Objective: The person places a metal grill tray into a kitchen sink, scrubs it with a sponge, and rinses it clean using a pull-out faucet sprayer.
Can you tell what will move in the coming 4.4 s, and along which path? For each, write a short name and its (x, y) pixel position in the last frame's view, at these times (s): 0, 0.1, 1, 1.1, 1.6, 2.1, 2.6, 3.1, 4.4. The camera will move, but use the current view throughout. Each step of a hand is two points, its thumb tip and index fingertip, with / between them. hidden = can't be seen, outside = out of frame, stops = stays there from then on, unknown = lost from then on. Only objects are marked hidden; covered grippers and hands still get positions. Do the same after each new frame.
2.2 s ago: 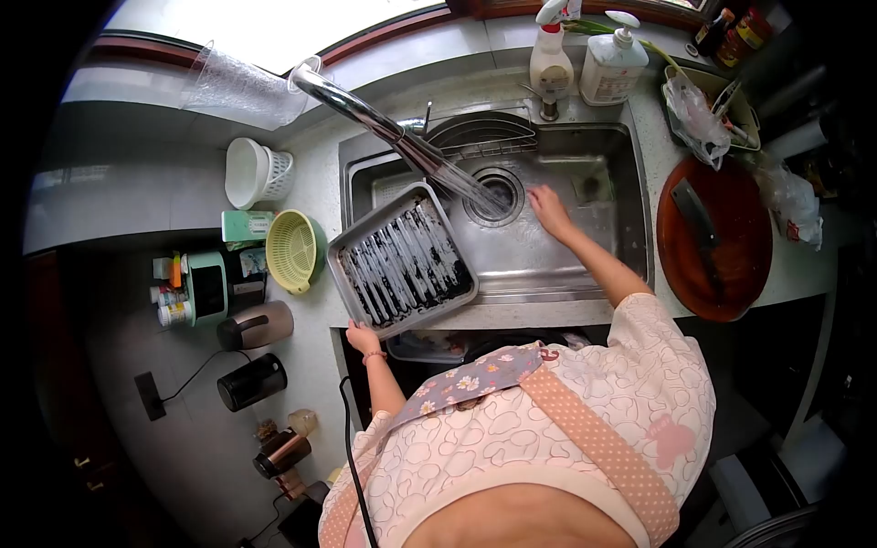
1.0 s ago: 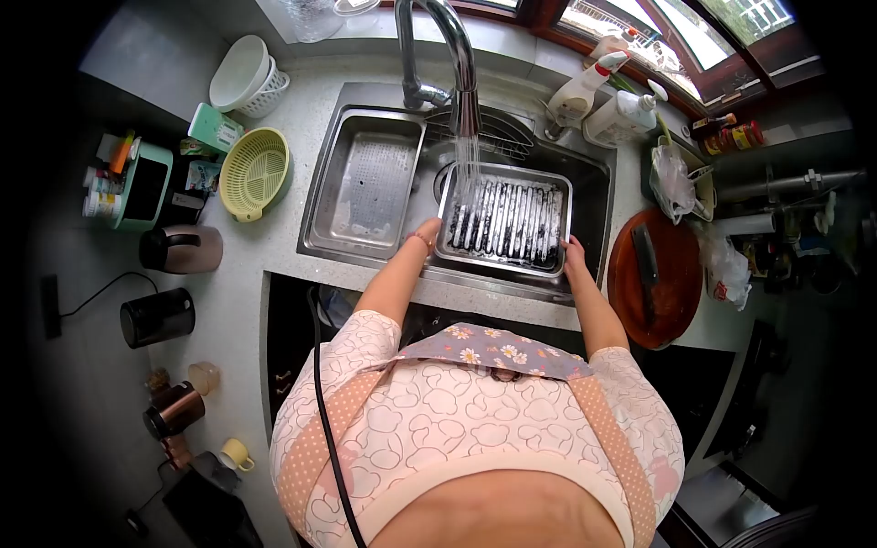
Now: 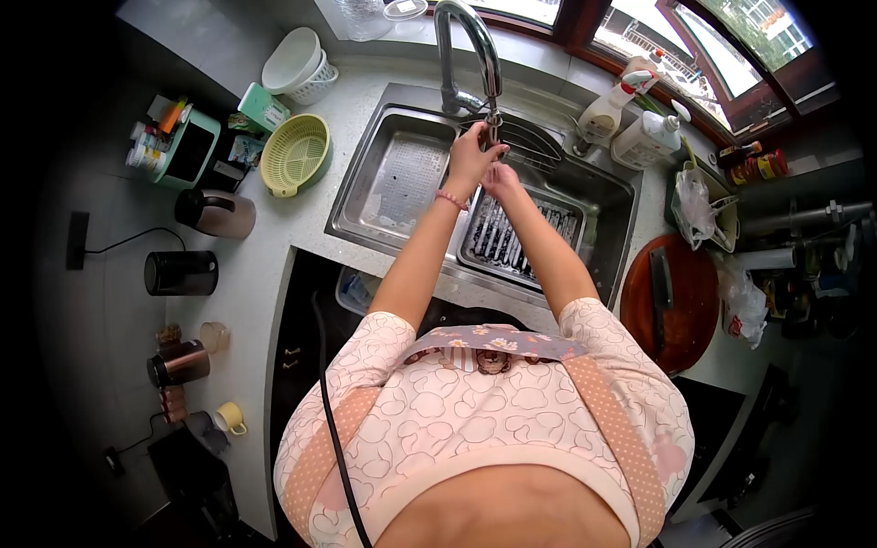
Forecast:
chrome pull-out faucet sprayer: (491, 133) (493, 133) (498, 167) (496, 170) (507, 173) (499, 159) (490, 161) (491, 180) (540, 191)
left hand: (506, 148)/(489, 135) (506, 149)/(493, 136) (519, 197)/(523, 185) (518, 202)/(521, 191) (494, 216)/(497, 214) (452, 209)/(459, 208) (439, 211)/(449, 211) stops
right hand: (491, 152)/(480, 148) (507, 140)/(503, 130) (486, 160)/(502, 153) (486, 165)/(502, 157) (493, 173)/(509, 157) (485, 156)/(502, 148) (476, 161)/(488, 153) (474, 180)/(478, 181) (533, 196)/(538, 194)

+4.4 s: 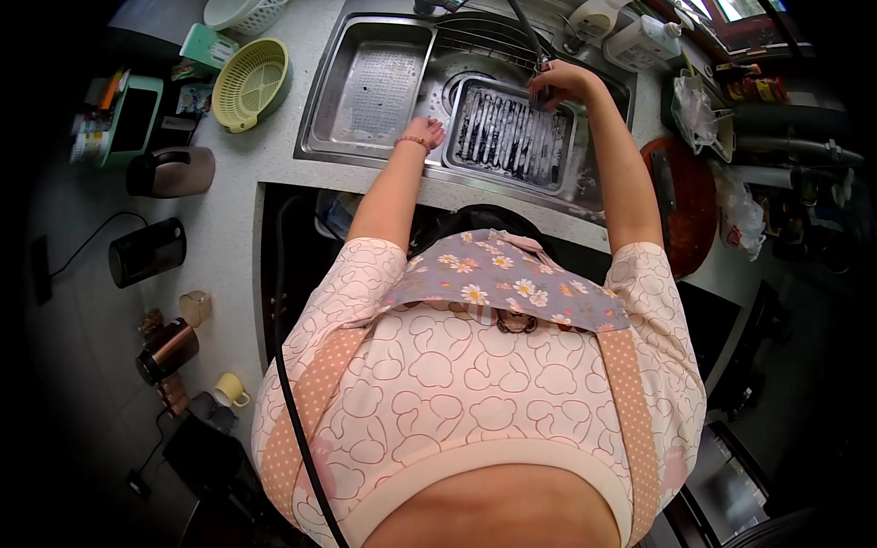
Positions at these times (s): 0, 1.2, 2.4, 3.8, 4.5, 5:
chrome pull-out faucet sprayer: (540, 85) (523, 72) (496, 93) (505, 76) (515, 74) (519, 72)
right hand: (534, 89)/(537, 88) (513, 69)/(515, 66) (484, 88)/(485, 89) (498, 77)/(497, 73) (508, 76)/(510, 73) (505, 71)/(510, 63)

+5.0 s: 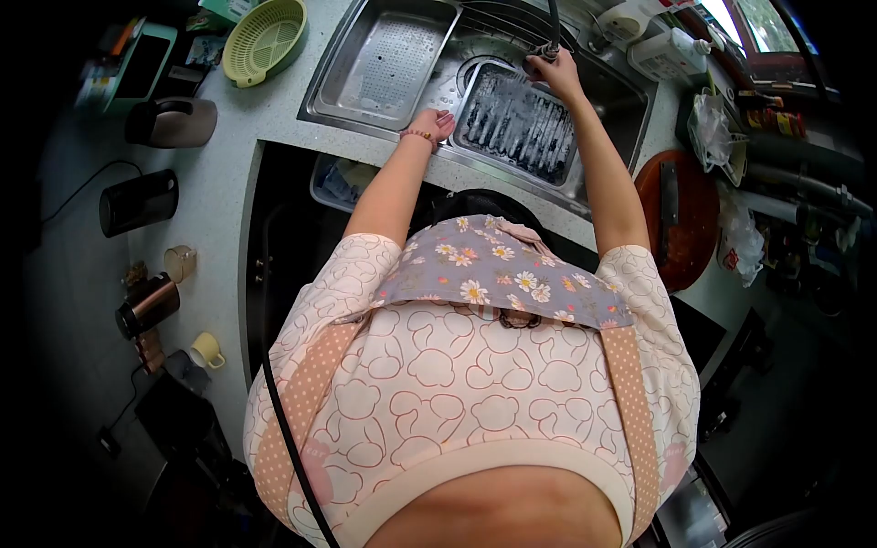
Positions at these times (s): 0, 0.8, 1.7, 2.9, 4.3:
chrome pull-out faucet sprayer: (540, 60) (564, 62) (571, 61) (534, 64) (568, 126)
right hand: (527, 57)/(532, 51) (553, 61)/(569, 43) (562, 59)/(574, 42) (530, 45)/(530, 53) (577, 125)/(576, 115)

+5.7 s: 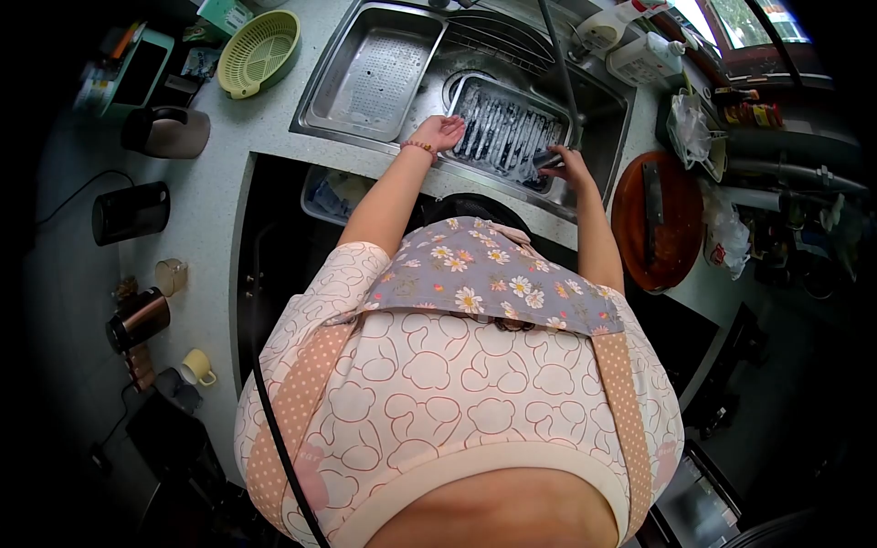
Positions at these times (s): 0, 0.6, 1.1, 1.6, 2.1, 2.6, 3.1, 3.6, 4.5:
chrome pull-out faucet sprayer: (550, 159) (563, 138) (561, 137) (569, 137) (570, 138) (567, 151) (556, 157) (552, 166) (521, 157)
right hand: (554, 147)/(548, 148) (568, 137)/(567, 128) (568, 137)/(567, 128) (576, 136)/(575, 127) (577, 136)/(577, 128) (569, 143)/(566, 140) (559, 145)/(556, 147) (551, 149)/(556, 158) (535, 144)/(523, 148)

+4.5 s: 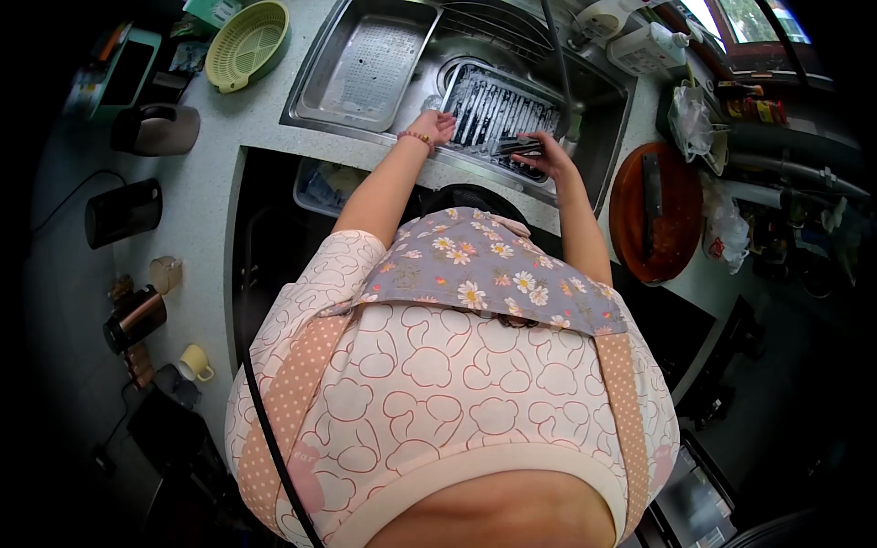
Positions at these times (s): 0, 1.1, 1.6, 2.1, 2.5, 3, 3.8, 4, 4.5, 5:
chrome pull-out faucet sprayer: (518, 147) (465, 128) (516, 103) (519, 114) (526, 115) (545, 98) (555, 103) (548, 125) (551, 119) (531, 91)
left hand: (441, 116)/(451, 113) (452, 135)/(452, 129) (427, 115)/(433, 116) (420, 113)/(427, 113) stops
right hand: (532, 134)/(520, 138) (481, 116)/(469, 116) (528, 94)/(519, 90) (527, 103)/(518, 103) (531, 103)/(522, 104) (549, 87)/(542, 87) (550, 95)/(548, 98) (543, 107)/(542, 114) (544, 104)/(544, 109) (535, 87)/(530, 85)

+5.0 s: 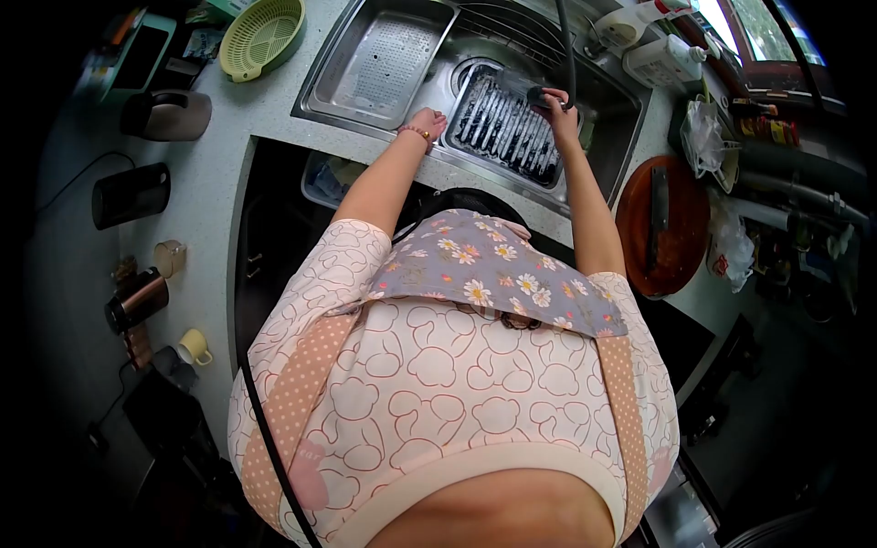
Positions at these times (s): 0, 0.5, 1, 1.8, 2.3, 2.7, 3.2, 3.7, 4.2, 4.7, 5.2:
chrome pull-out faucet sprayer: (544, 97) (567, 116) (525, 126) (534, 135) (512, 104) (562, 126) (520, 108) (521, 103) (525, 125) (533, 144) (571, 108)
left hand: (431, 114)/(440, 112) (426, 113)/(440, 115) (432, 114)/(441, 113) (427, 111)/(437, 111) (436, 114)/(443, 111) (442, 132)/(438, 133) (443, 147)/(441, 147) stops
right hand: (548, 94)/(543, 91) (559, 105)/(559, 108) (532, 114)/(524, 115) (534, 119)/(531, 125) (520, 101)/(512, 98) (554, 112)/(553, 117) (526, 107)/(519, 106) (535, 101)/(527, 99) (537, 117)/(531, 118) (541, 130)/(536, 132) (575, 111)/(572, 109)

